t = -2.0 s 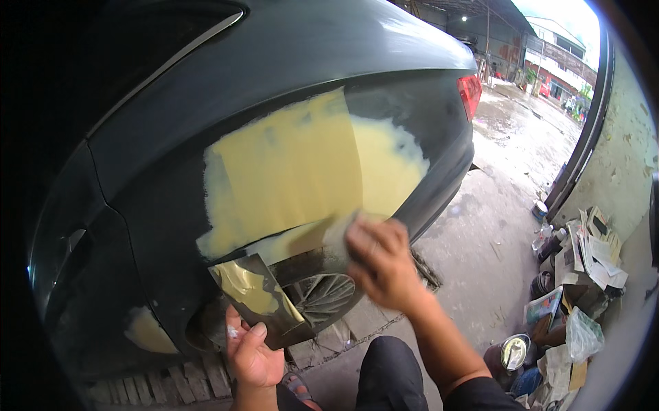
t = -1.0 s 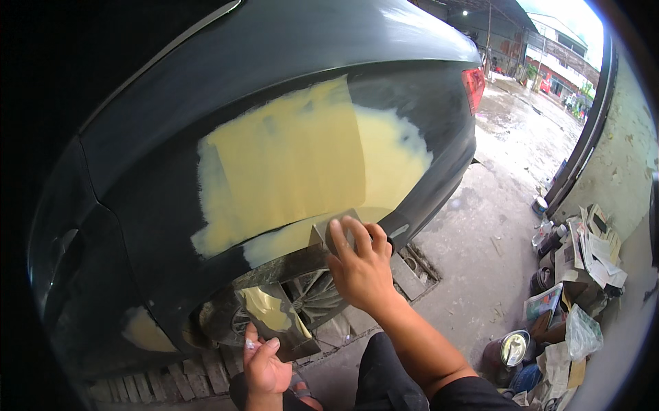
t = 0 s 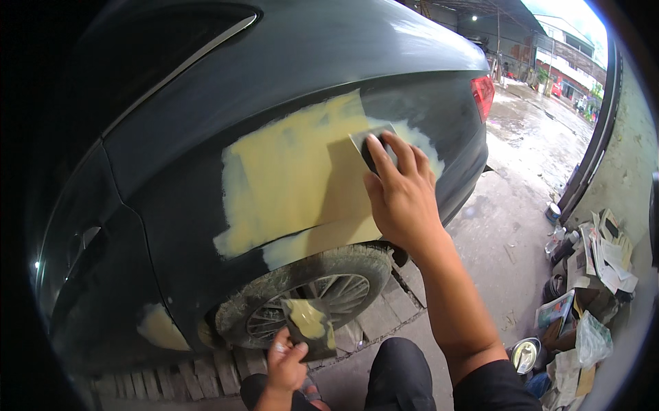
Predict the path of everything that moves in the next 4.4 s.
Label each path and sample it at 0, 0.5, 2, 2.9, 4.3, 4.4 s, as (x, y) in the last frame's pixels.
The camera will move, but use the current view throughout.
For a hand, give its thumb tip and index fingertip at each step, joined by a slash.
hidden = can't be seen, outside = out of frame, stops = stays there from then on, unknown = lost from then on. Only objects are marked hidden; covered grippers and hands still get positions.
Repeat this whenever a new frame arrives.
small metal putty spreader with black grip: (371, 146) (335, 144) (311, 168) (334, 122) (344, 178) (365, 152)
wide metal scraper with yellow body filler: (310, 328) (330, 345) stops
left hand: (304, 346)/(299, 321) (324, 357)/(323, 340) stops
right hand: (372, 179)/(373, 140) (340, 176)/(337, 137) (323, 197)/(316, 157) (342, 159)/(338, 124) (358, 202)/(353, 165) (373, 180)/(372, 142)

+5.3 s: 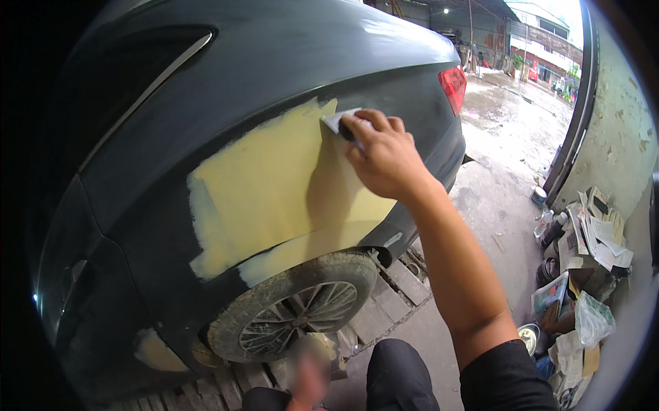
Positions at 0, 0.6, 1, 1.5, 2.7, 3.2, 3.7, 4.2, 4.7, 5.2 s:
small metal putty spreader with black grip: (341, 123) (352, 242) (364, 312) (392, 288) (351, 108) (338, 116) (336, 109) (345, 152) (353, 202) (354, 235)
wide metal scraper with yellow body filler: (324, 352) (321, 337) (310, 306) (323, 299) (353, 334) (353, 337) (350, 337) (346, 334) (345, 332) (341, 327)
left hand: (319, 366)/(316, 351) (317, 358)/(312, 339) (316, 332)/(295, 296) (327, 330)/(311, 299) (342, 351)/(341, 333) (342, 356)/(343, 351) (341, 350)/(344, 334) (337, 346)/(338, 327) (335, 344)/(337, 326) (332, 343)/(335, 322)
right hand: (352, 150)/(350, 122) (351, 268)/(353, 238) (378, 336)/(368, 311) (402, 318)/(393, 299) (360, 135)/(357, 105) (349, 143)/(343, 112) (349, 138)/(345, 109) (357, 181)/(350, 149) (360, 232)/(357, 199) (351, 260)/(354, 229)

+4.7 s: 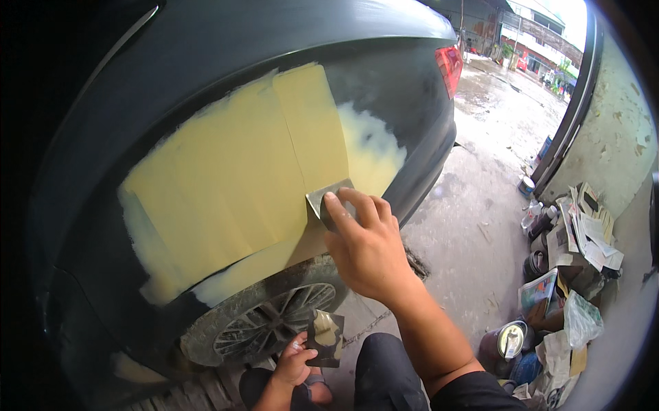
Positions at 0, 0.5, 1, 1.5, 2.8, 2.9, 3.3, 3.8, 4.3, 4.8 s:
small metal putty spreader with black grip: (327, 201) (329, 239) (332, 335) (344, 101) (320, 245) (324, 245) (348, 85) (332, 141) (339, 234) (342, 331)
wide metal scraper with yellow body filler: (324, 337) (320, 334) (291, 310) (307, 336) (316, 334) (315, 334) (310, 335) (308, 335) (313, 335) (304, 315)
left hand: (314, 351)/(316, 331) (311, 352)/(313, 328) (309, 342)/(299, 320) (308, 354)/(303, 335) (315, 355)/(314, 338) (313, 352)/(313, 338) (310, 352)/(309, 341) (309, 351)/(308, 337) (313, 347)/(313, 337) (311, 344)/(302, 323)
right hand: (337, 238)/(332, 198) (326, 268)/(329, 233) (357, 364)/(340, 341) (344, 145)/(347, 96) (323, 274)/(320, 238) (329, 272)/(328, 234) (356, 117)/(357, 79) (348, 175)/(343, 133) (339, 261)/(343, 225) (365, 354)/(350, 326)

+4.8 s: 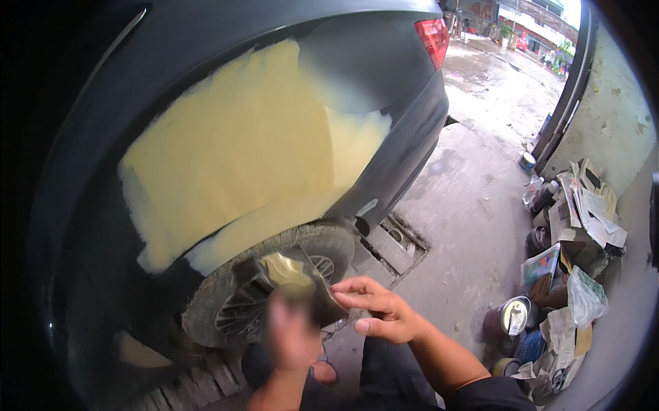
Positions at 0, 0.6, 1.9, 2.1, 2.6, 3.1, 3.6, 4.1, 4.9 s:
small metal putty spreader with black grip: (332, 296) (343, 261) (322, 82) (341, 58) (337, 68) (337, 127) (334, 185) (330, 230) (345, 52)
wide metal scraper with yellow body filler: (297, 284) (271, 275) (314, 311) (318, 311) (317, 311) (321, 309) (313, 308) (296, 296) (306, 300)
left hand: (303, 313)/(295, 291) (275, 307)/(272, 291) (311, 320)/(308, 307) (313, 321)/(311, 310) (316, 321)/(313, 310) (316, 322)/(317, 305) (310, 318)/(309, 303) (296, 316)/(288, 287) (315, 323)/(311, 310)
right hand: (355, 320)/(339, 291) (357, 288)/(345, 263) (335, 103)/(333, 76) (347, 84)/(346, 62) (344, 92)/(344, 68) (340, 153)/(343, 122) (330, 211)/(338, 179) (337, 269)/(335, 234) (344, 80)/(349, 49)

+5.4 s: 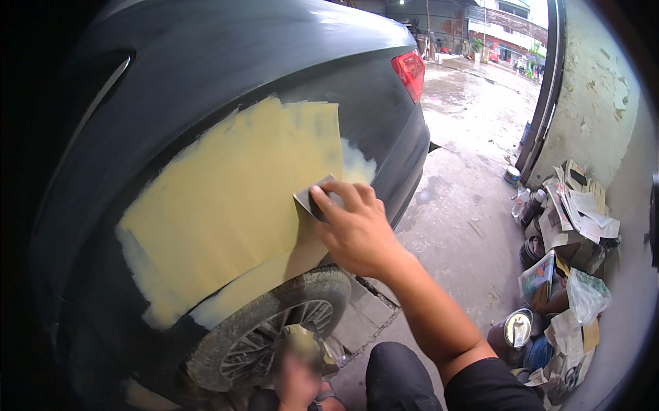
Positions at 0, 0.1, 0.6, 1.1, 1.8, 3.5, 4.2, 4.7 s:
small metal putty spreader with black grip: (313, 197) (333, 173) (318, 173) (325, 254) (331, 270) (357, 325) (352, 308) (363, 139)
wide metal scraper with yellow body filler: (309, 348) (308, 348) (307, 350) (311, 349) (307, 345) (333, 345) (322, 300) (314, 350)
left hand: (314, 357)/(310, 348) (314, 357)/(309, 348) (313, 362)/(306, 347) (313, 363)/(306, 343) (313, 360)/(303, 339) (318, 350)/(313, 346) (313, 339)/(301, 316) (313, 366)/(307, 348)
right hand: (325, 225)/(318, 187) (343, 200)/(340, 163) (327, 199)/(325, 163) (327, 276)/(329, 244) (340, 303)/(336, 270) (396, 342)/(368, 336) (373, 331)/(353, 319) (372, 162)/(367, 135)

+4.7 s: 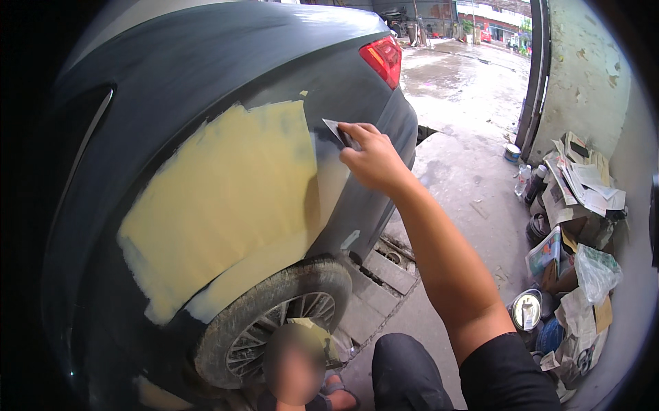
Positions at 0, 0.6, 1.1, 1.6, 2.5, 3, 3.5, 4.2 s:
small metal putty spreader with black grip: (337, 132) (323, 117) (323, 134) (324, 150) (347, 141) (341, 150) (315, 214) (306, 311)
wide metal scraper with yellow body filler: (313, 341) (317, 338) (322, 339) (328, 342) (330, 342) (326, 343) (317, 337) (275, 309)
left hand: (313, 357)/(306, 339) (320, 354)/(315, 338) (325, 353)/(322, 337) (321, 354)/(319, 334) (322, 355)/(321, 335) (319, 358)/(317, 338) (316, 352)/(309, 330) (283, 337)/(272, 313)
right hand: (347, 152)/(341, 127) (330, 140)/(327, 120) (333, 153)/(330, 132) (331, 169)/(331, 146) (348, 160)/(350, 148) (342, 164)/(340, 160) (310, 233)/(322, 207) (329, 343)/(311, 305)

